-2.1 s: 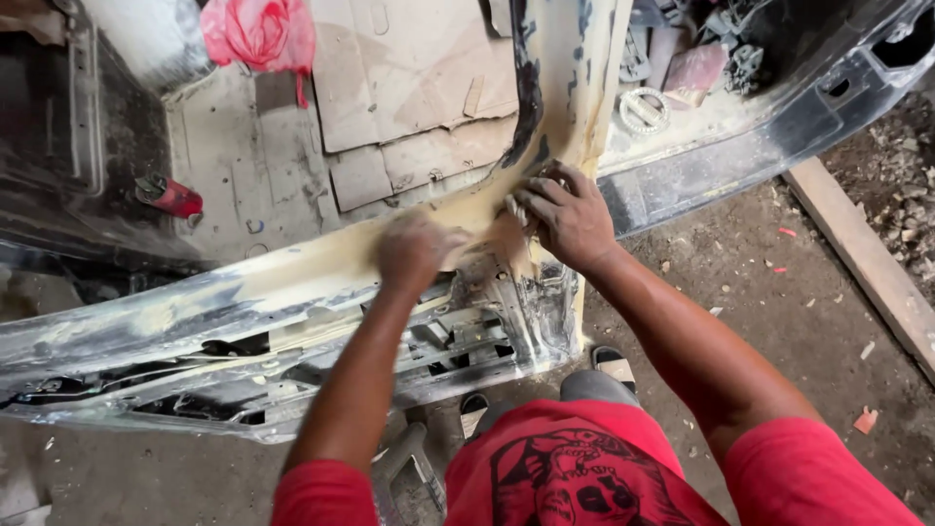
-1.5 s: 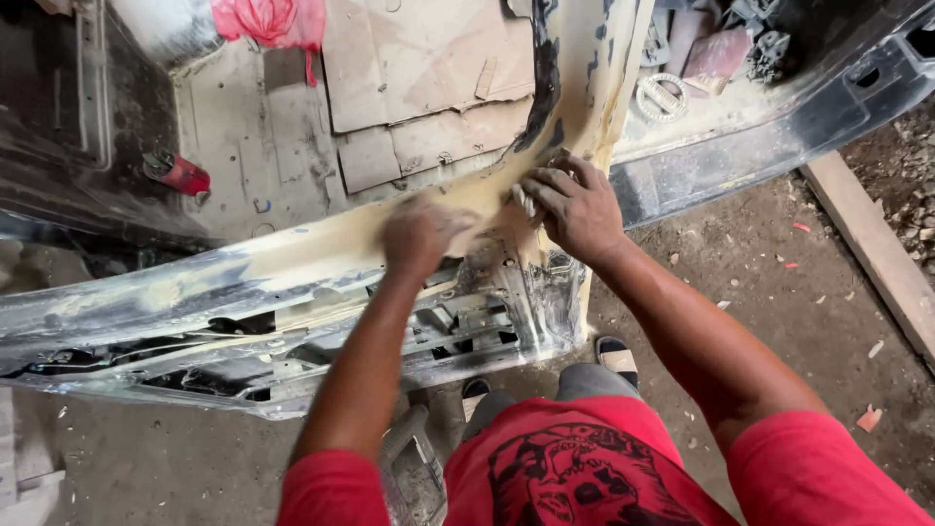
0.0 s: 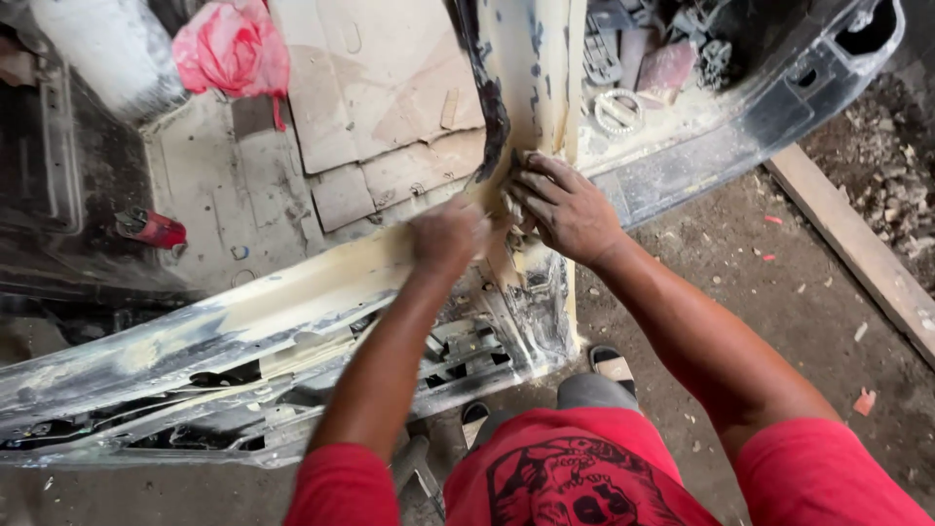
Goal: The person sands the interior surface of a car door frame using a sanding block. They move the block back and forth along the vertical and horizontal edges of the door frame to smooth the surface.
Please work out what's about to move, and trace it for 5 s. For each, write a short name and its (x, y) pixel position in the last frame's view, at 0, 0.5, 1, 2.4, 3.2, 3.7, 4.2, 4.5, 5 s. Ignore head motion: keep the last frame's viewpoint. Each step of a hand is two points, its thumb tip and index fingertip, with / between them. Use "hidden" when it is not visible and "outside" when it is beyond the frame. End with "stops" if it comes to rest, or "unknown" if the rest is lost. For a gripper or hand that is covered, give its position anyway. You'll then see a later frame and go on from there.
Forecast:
folded tan sandpaper: (479, 226) (485, 212) (453, 248) (436, 253) (376, 268) (381, 263) (459, 282) (455, 283) (510, 234)
crumpled off-white rag: (514, 203) (515, 205) (516, 209) (510, 215) (511, 242) (451, 297) (493, 278) (495, 324) (442, 215)
left hand: (482, 221)/(469, 229) (483, 208)/(475, 221) (467, 250)/(441, 249) (451, 250)/(425, 255) (363, 252)/(353, 252) (357, 250)/(369, 256) (444, 283)/(456, 280) (479, 308)/(480, 282) (464, 247)/(466, 230)
right hand: (518, 216)/(503, 185) (522, 221)/(514, 189) (523, 212)/(510, 183) (523, 213)/(507, 182) (519, 238)/(496, 221) (458, 293)/(440, 290) (475, 282)/(472, 265) (469, 276)/(471, 266) (524, 230)/(529, 206)

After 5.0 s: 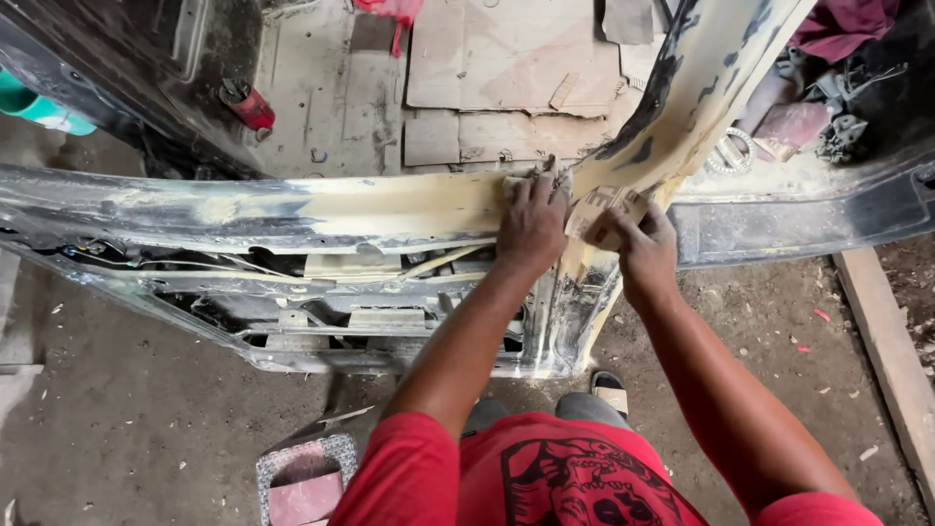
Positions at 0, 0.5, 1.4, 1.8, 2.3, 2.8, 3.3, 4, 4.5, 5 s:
folded tan sandpaper: (600, 216) (609, 217) (602, 215) (586, 203) (561, 213) (570, 214) (573, 210) (579, 206) (561, 209) (523, 215)
crumpled off-white rag: (542, 178) (325, 188) (519, 158) (519, 169) stops
left hand: (552, 215)/(559, 200) (347, 219)/(337, 195) (516, 180)/(513, 153) (517, 191)/(516, 174) (519, 180)/(511, 161) (521, 181)/(512, 162) (519, 182)/(514, 164) stops
right hand: (617, 216)/(627, 196) (619, 216)/(625, 201) (590, 212)/(591, 210) (575, 203)/(588, 203) (545, 209)/(548, 205) (567, 207)/(570, 206) (555, 205)/(573, 202) (574, 209)/(582, 199) (551, 209)/(564, 204) (514, 231)/(524, 220)

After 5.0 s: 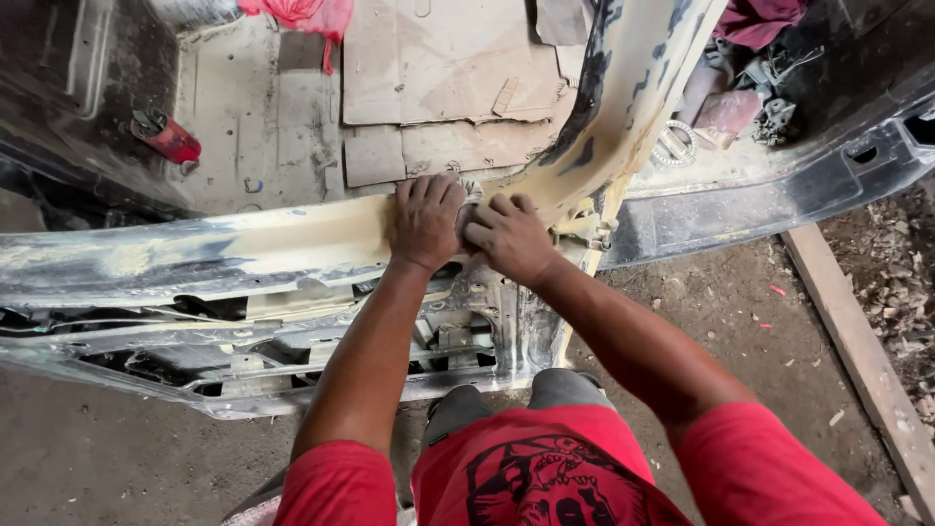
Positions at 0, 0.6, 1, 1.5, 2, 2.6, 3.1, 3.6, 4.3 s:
folded tan sandpaper: (476, 237) (521, 234) (518, 235) (496, 239) (470, 240) (520, 237) (497, 232) (473, 239) (510, 232)
right hand: (469, 254)/(478, 241) (513, 239)/(521, 228) (510, 242)/(523, 234) (493, 243)/(491, 236) (470, 256)/(465, 244) (509, 243)/(525, 233) (489, 243)/(486, 231) (472, 259)/(470, 240) (503, 236)/(499, 226)

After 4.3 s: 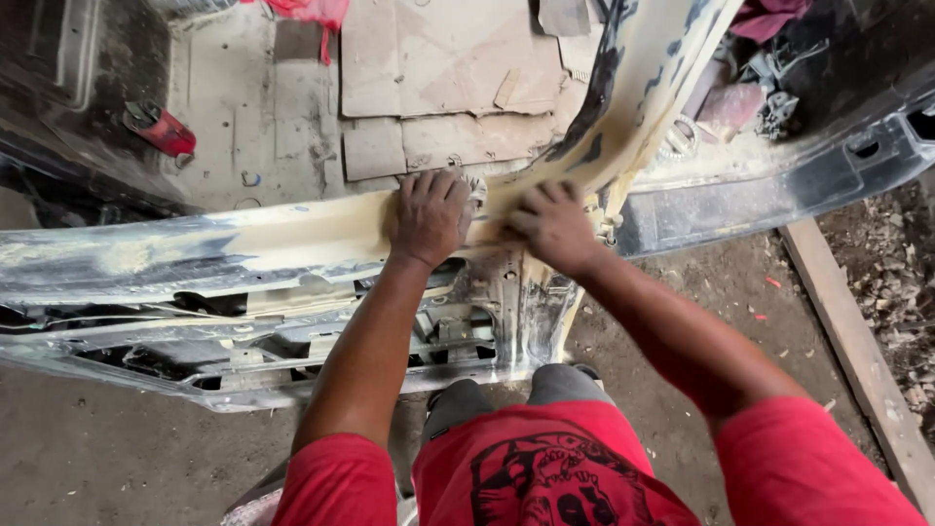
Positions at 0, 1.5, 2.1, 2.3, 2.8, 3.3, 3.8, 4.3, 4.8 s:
folded tan sandpaper: (517, 231) (528, 237) (480, 239) (533, 231) (527, 234) (608, 197) (582, 198) stops
crumpled off-white rag: (475, 191) (473, 205) (473, 197) (472, 200) (471, 201) (472, 208) (421, 242) (479, 221) (512, 222)
left hand: (469, 212)/(465, 193) (466, 215)/(463, 198) (466, 213)/(464, 196) (467, 215)/(463, 199) (466, 214)/(462, 197) (473, 214)/(467, 204) (420, 252)/(427, 247) (479, 225)/(483, 212) (511, 226)/(513, 216)
right hand: (510, 235)/(506, 224) (516, 250)/(527, 231) (467, 258)/(476, 243) (515, 239)/(517, 227) (519, 248)/(526, 233) (579, 193)/(605, 191) (565, 196)/(578, 181) stops

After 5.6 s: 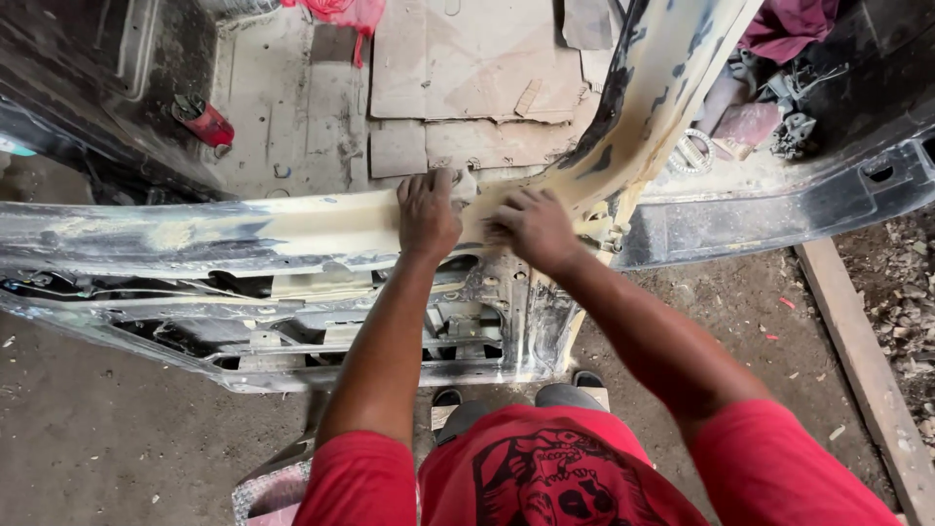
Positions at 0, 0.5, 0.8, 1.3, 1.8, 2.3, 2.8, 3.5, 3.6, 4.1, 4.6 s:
folded tan sandpaper: (498, 229) (507, 227) (498, 225) (504, 225) (541, 226) (507, 230) (502, 229) (504, 227) (479, 228) (521, 228) (541, 223)
right hand: (497, 234)/(494, 225) (508, 233)/(508, 220) (490, 233)/(490, 216) (494, 240)/(506, 227) (539, 235)/(543, 220) (495, 246)/(503, 226) (507, 231)/(505, 224) (490, 235)/(500, 220) (482, 238)/(477, 225) (512, 233)/(520, 224) (535, 233)/(545, 219)

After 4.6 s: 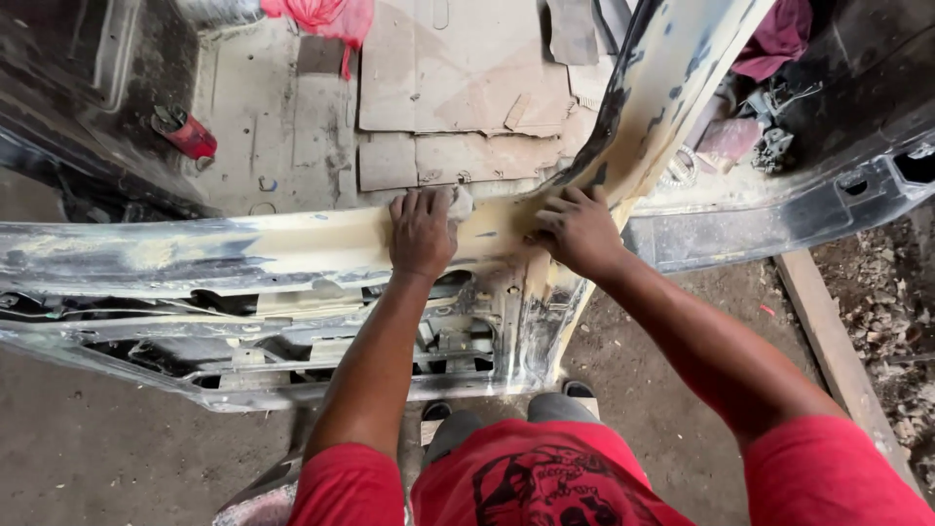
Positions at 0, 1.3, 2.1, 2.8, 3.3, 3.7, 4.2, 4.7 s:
folded tan sandpaper: (538, 234) (533, 233) (537, 234) (498, 237) (527, 229) (531, 238) (531, 235) (482, 247)
right hand: (531, 244)/(541, 230) (527, 236)/(528, 230) (529, 242)/(534, 232) (492, 242)/(493, 234) (523, 234)/(518, 219) (516, 239)/(521, 232) (525, 248)/(533, 240) (476, 252)/(481, 242)

